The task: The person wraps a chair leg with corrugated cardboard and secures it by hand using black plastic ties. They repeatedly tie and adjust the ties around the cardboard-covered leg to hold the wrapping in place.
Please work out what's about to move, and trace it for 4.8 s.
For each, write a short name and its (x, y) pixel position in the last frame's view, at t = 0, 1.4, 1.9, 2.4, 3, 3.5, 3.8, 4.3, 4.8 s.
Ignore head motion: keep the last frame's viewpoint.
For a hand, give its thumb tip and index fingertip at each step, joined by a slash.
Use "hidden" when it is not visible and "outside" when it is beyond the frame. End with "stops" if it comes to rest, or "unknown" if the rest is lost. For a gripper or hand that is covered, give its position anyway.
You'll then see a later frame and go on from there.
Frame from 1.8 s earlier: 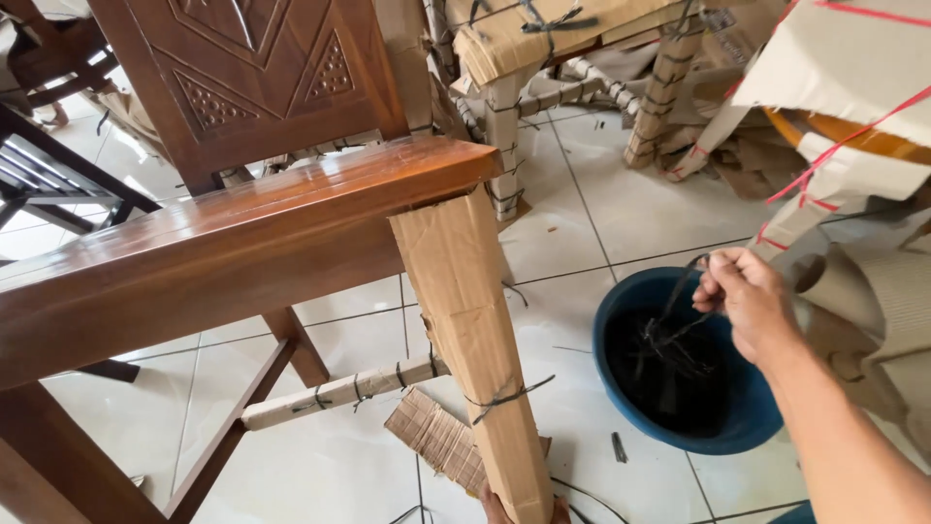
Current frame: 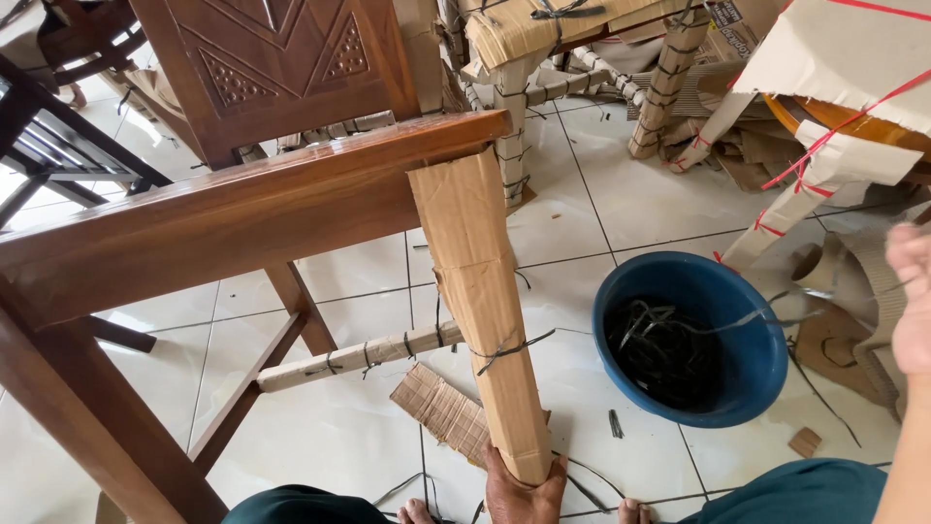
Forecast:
carved brown wooden chair: (269, 226) (266, 226) (260, 220) (253, 225) stops
folded cardboard wrap: (483, 313) (503, 313) (503, 316) (504, 315) (498, 316) (498, 316) (500, 314) (496, 316) (502, 310)
black plastic tie: (793, 313) (665, 283) (556, 413) (555, 415) (554, 418) (544, 473) (545, 443) (553, 437) (547, 446)
left hand: (562, 462)/(511, 432) (566, 464)/(503, 427) (484, 428)/(509, 414) (494, 420)/(518, 408) (464, 414)/(476, 423) (509, 478)/(516, 472) (530, 459)/(532, 445) (534, 458)/(538, 456) (526, 469)/(535, 460)
right hand: (924, 259)/(900, 250) (699, 254)/(698, 260) (529, 424)/(522, 434) (533, 420)/(539, 434) (541, 420)/(572, 425) (552, 466)/(569, 476) (562, 482)/(560, 483) (563, 481)/(549, 467) (545, 479)/(542, 475)

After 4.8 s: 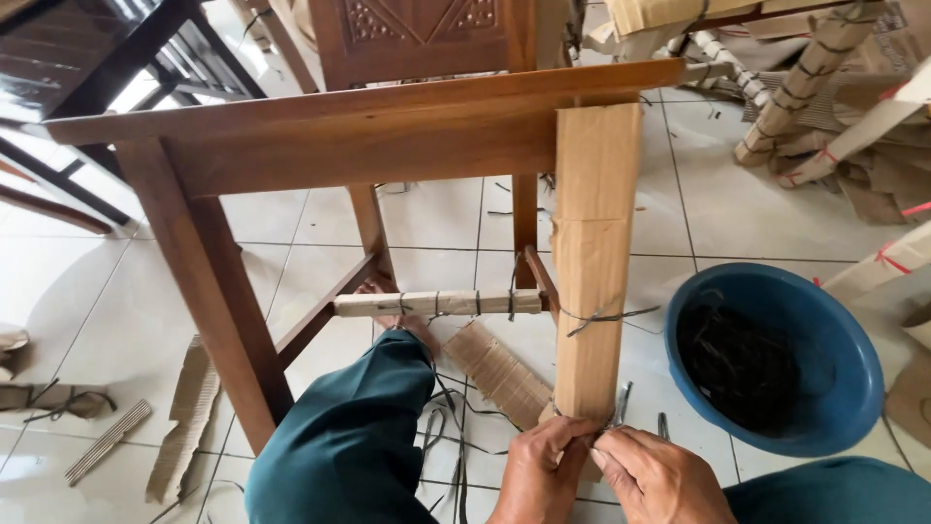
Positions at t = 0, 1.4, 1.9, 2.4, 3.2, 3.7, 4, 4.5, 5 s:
black plastic tie: (611, 422) (603, 429) (588, 424) (582, 427) (583, 433) (599, 432) (582, 436) stops
left hand: (588, 437)/(600, 431) (590, 441)/(598, 429) (574, 426)/(585, 444) (570, 422)/(597, 427) (574, 432)/(582, 449) (571, 427)/(574, 438) (571, 435)/(579, 443) (571, 427)/(563, 454) (570, 426)/(557, 455)
right hand: (602, 453)/(596, 450) (622, 425)/(630, 441) (654, 414)/(628, 398) (613, 424)/(614, 426) (597, 429)/(600, 432) (659, 427)/(652, 386) (594, 447)/(585, 425) (604, 437)/(602, 423) (600, 453)/(593, 432)

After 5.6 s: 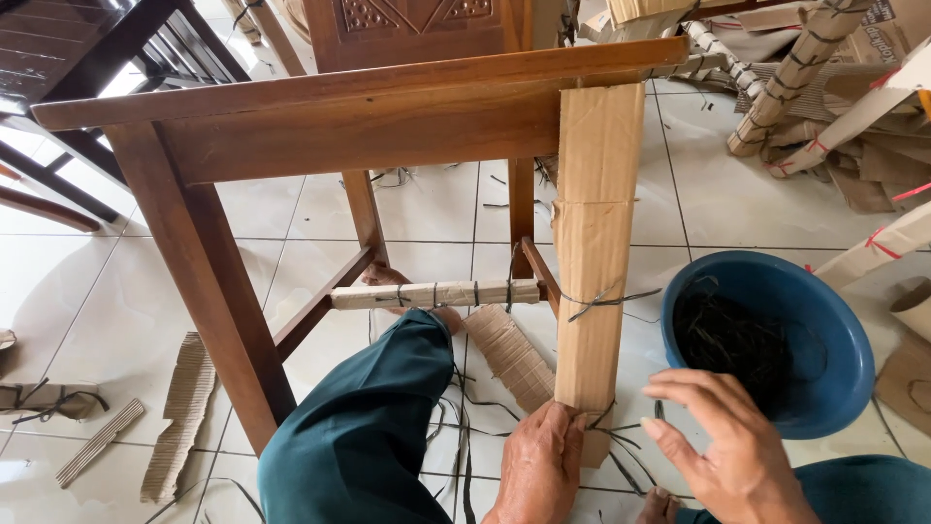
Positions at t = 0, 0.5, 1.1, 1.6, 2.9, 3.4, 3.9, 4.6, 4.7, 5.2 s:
black plastic tie: (599, 425) (585, 422) (582, 420) (583, 423) (577, 424) (587, 414) (588, 415) (591, 412) (592, 417) (599, 419)
left hand: (576, 419)/(575, 422) (576, 415)/(563, 442) (572, 409)/(557, 442) (568, 411)/(561, 444) (579, 441)/(576, 449) (558, 418)/(566, 439) (563, 410)/(561, 431) (561, 399)/(559, 424) (556, 403)/(559, 429) (584, 417)/(580, 423)
right hand: (651, 421)/(648, 388) (599, 441)/(587, 427) (605, 439)/(585, 418) (604, 443)/(583, 426) (602, 431)/(606, 434) (623, 420)/(626, 447) (625, 397)/(631, 430) (631, 389)/(636, 423) (633, 387)/(635, 420) (640, 435)/(634, 454)

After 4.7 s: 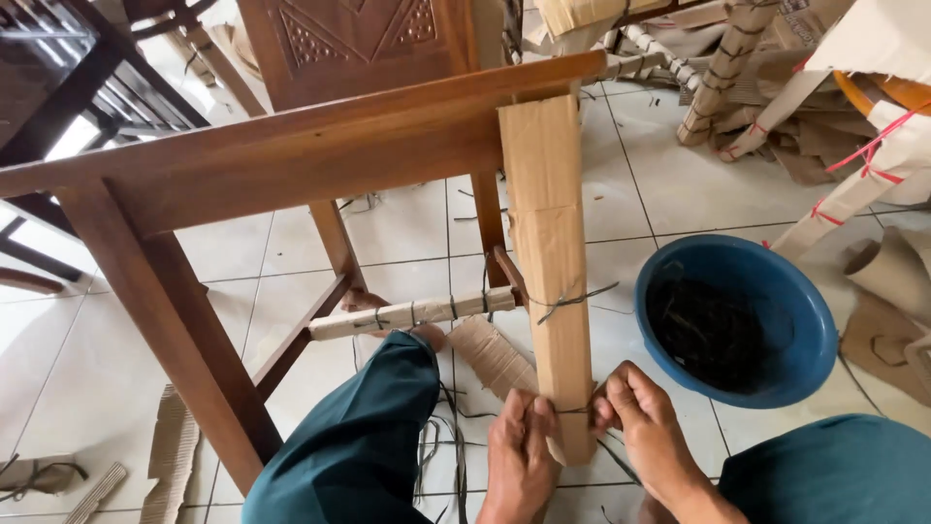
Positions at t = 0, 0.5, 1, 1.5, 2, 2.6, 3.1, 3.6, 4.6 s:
black plastic tie: (573, 410) (580, 412) (577, 412) (572, 413) (557, 405) (557, 401) (546, 402) (553, 416) (558, 408)
left hand: (538, 402)/(543, 427) (565, 412)/(563, 418) (564, 429)/(574, 428) (563, 418)/(567, 421) (558, 412)/(546, 405) (561, 433)/(545, 406) (557, 432)/(531, 406) (551, 429)/(537, 411) (545, 414)/(553, 425)
right hand: (609, 376)/(614, 408) (619, 421)/(616, 441) (598, 410)/(576, 391) (589, 412)/(594, 428) (574, 421)/(564, 402) (575, 414)/(572, 403) (569, 429)/(561, 404) (582, 432)/(563, 425) (569, 426)/(569, 426)

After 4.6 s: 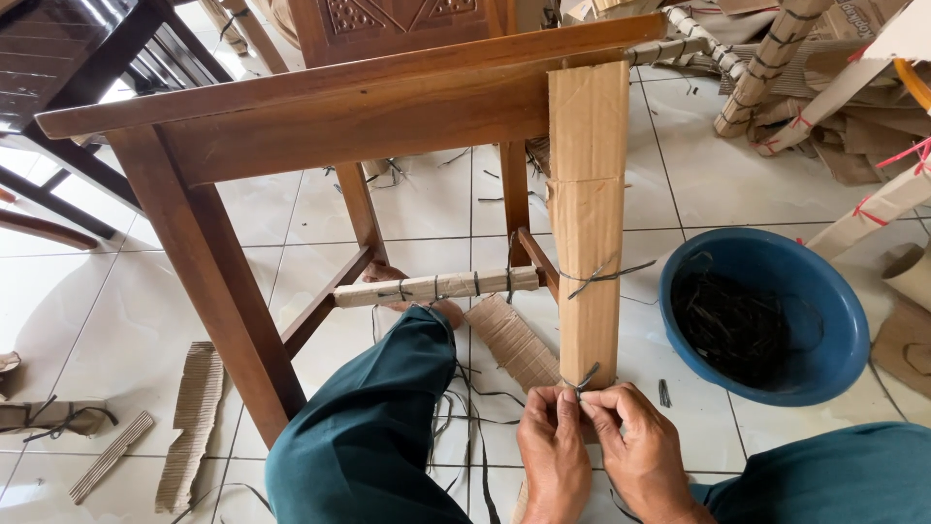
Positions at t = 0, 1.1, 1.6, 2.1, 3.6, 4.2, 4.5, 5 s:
carved brown wooden chair: (364, 122) (365, 124) (364, 117) (366, 111) (428, 125) (401, 135) (397, 124) (355, 142)
folded cardboard wrap: (588, 245) (585, 254) (587, 258) (591, 150) (573, 190) (582, 191) (589, 189) (584, 240)
black plastic tie: hidden hidden hidden hidden hidden (715, 292) (840, 212) (618, 209)
left hand: (565, 392)/(572, 404) (550, 371)/(559, 383) (520, 339)/(509, 324) (630, 187)/(581, 174) (629, 203)/(563, 187) (632, 202)/(564, 177) (636, 189)/(560, 152) (549, 206)/(580, 211)
right hand: (589, 405)/(588, 406) (613, 393)/(625, 409) (589, 332)/(611, 288) (565, 292)/(599, 268) (718, 291)/(706, 291) (723, 271)/(723, 284) (832, 225)/(826, 233) (622, 218)/(623, 226)

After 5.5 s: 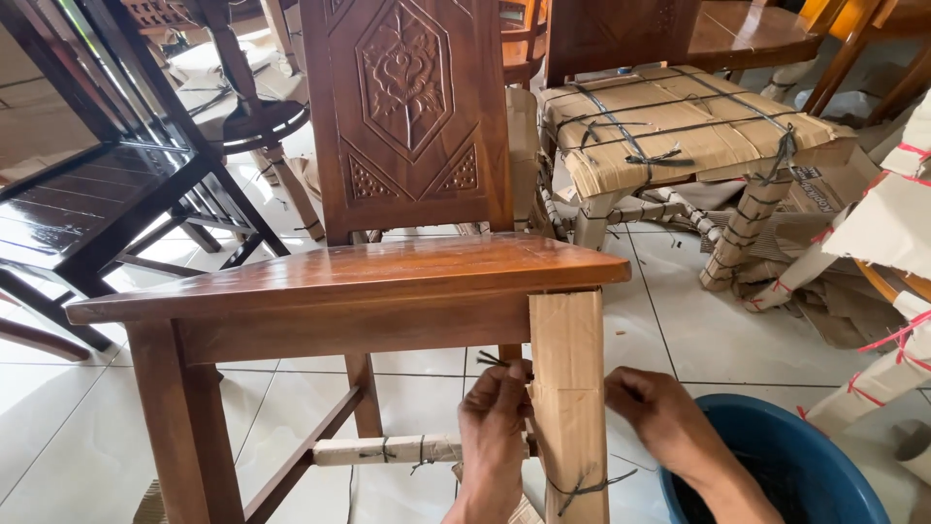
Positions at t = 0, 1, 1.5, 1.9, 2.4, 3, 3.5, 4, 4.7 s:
carved brown wooden chair: (361, 323) (353, 321) (355, 323) (357, 321) (367, 323) (386, 319) (379, 318) (366, 326) (357, 325)
folded cardboard wrap: (570, 422) (576, 423) (583, 434) (589, 432) (574, 438) (569, 412) (572, 412) (575, 422) (573, 432)
black plastic tie: (502, 362) (608, 373) (597, 385) (608, 387) (689, 433) hidden hidden hidden hidden
black plastic tie: hidden hidden hidden hidden hidden hidden hidden outside (509, 393)
left hand: (519, 368)/(533, 376) (564, 392)/(563, 385) (551, 403)/(561, 395) (561, 402)/(567, 396) (539, 404)/(533, 399) (559, 411)/(536, 391) (564, 411)/(548, 404) (562, 407)/(554, 392) (533, 385)/(526, 422)
right hand: (597, 386)/(607, 415) (634, 381)/(629, 394) (631, 392)/(623, 405) (644, 388)/(637, 398) (716, 382)/(717, 401) (733, 482)/(718, 490) (710, 495)/(702, 501) (770, 428)/(764, 435) (617, 422)/(614, 439)

